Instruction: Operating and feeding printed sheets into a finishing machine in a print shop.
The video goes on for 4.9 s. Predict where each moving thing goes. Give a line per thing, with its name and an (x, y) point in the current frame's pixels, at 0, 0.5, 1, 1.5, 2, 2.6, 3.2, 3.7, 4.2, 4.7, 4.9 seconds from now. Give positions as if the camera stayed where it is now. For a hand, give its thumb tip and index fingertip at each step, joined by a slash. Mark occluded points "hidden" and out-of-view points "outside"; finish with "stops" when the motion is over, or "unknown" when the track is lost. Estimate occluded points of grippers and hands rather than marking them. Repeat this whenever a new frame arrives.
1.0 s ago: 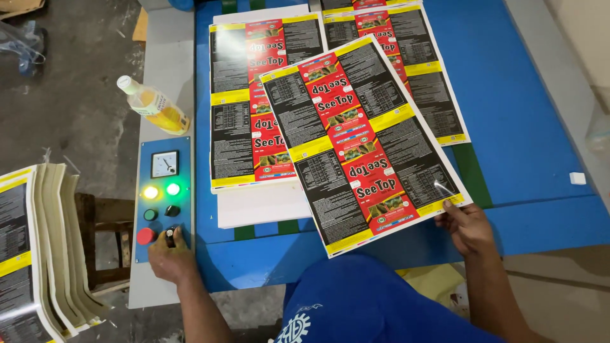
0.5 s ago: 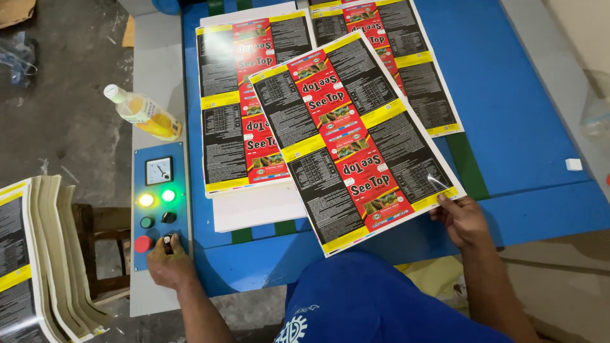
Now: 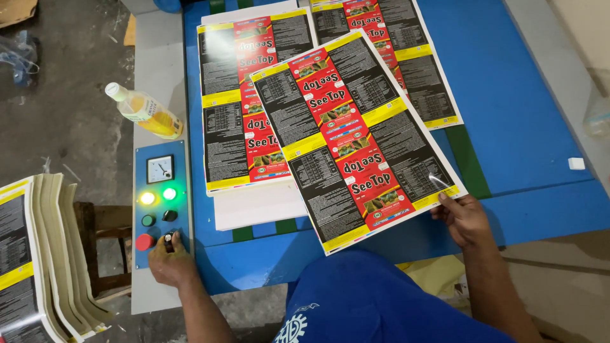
red, black and yellow printed sheet: (348, 135) (348, 140) (351, 139) (395, 149) (416, 175) (415, 180) (413, 179) (412, 176) (417, 179) (411, 163) (409, 157)
right hand: (442, 195)/(438, 194) (439, 201)/(435, 200) (441, 202)/(437, 201) (481, 235)/(481, 228) (498, 266)/(497, 258) (497, 270)/(495, 260) (495, 263)/(492, 253) (495, 261)/(491, 251) (504, 262)/(499, 255) (497, 238)/(492, 239) (493, 230)/(488, 230)

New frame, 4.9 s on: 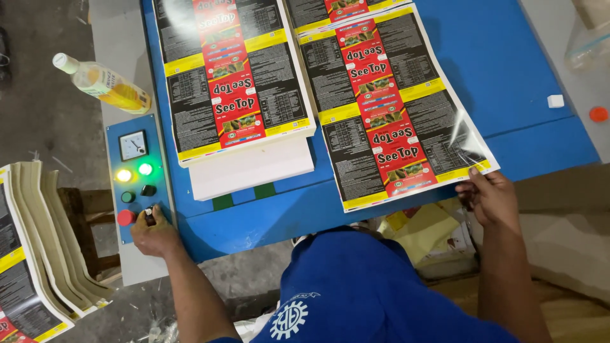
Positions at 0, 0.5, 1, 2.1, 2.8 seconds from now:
red, black and yellow printed sheet: (379, 102) (376, 95) (373, 90) (367, 69) (367, 69)
right hand: (473, 170)/(468, 171) (469, 163)/(465, 160) (466, 155)/(460, 152) (467, 159)/(468, 152) (467, 160)/(465, 154)

